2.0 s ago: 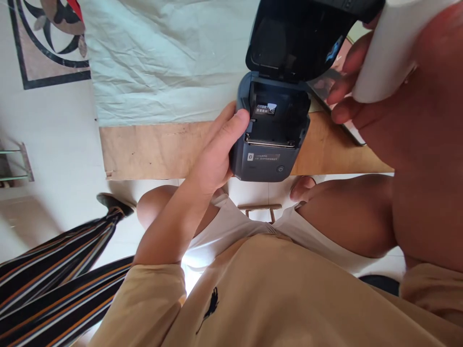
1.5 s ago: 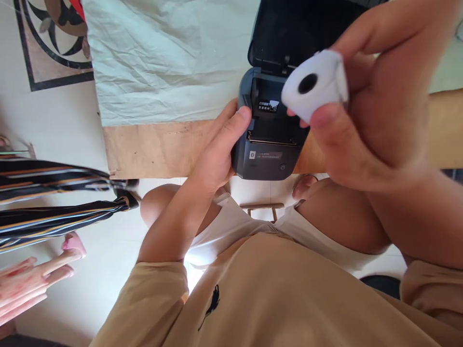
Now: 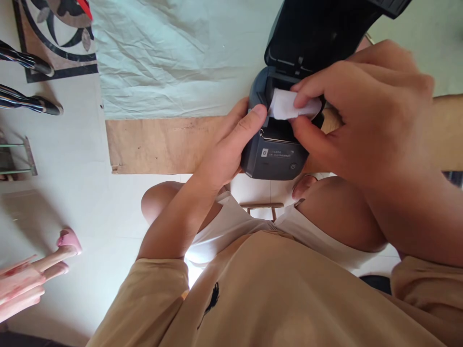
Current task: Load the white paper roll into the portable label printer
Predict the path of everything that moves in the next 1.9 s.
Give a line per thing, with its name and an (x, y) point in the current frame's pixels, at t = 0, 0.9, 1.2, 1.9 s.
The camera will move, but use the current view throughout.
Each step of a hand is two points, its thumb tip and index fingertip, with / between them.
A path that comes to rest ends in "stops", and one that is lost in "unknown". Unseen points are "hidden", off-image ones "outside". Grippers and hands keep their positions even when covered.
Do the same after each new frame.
white paper roll: (293, 104) (285, 128) (286, 151) (282, 152)
left hand: (259, 93)/(279, 112) (276, 145)/(263, 66) (283, 144)/(265, 71) (245, 96)/(281, 66)

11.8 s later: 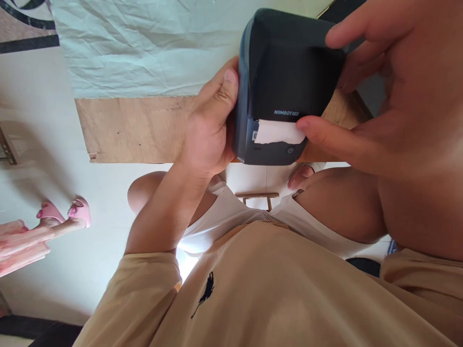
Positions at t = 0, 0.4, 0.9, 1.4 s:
dark portable label printer: (286, 89) (289, 84) (293, 88) (292, 99)
white paper roll: (279, 131) (280, 127) (294, 90) (294, 97)
left hand: (237, 51)/(267, 61) (254, 46)/(269, 80) (259, 35)/(282, 64) (288, 69)/(290, 78)

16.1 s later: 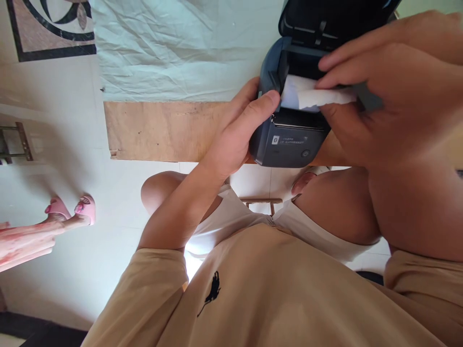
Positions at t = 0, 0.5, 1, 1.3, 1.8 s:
dark portable label printer: (297, 101) (306, 101) (308, 101) (305, 101) (301, 95)
white paper roll: (307, 94) (308, 114) (303, 143) (295, 140) (291, 135)
left hand: (289, 46)/(286, 96) (300, 116)/(285, 51) (304, 124)/(295, 61) (297, 107)/(300, 88) (304, 91)/(293, 72)

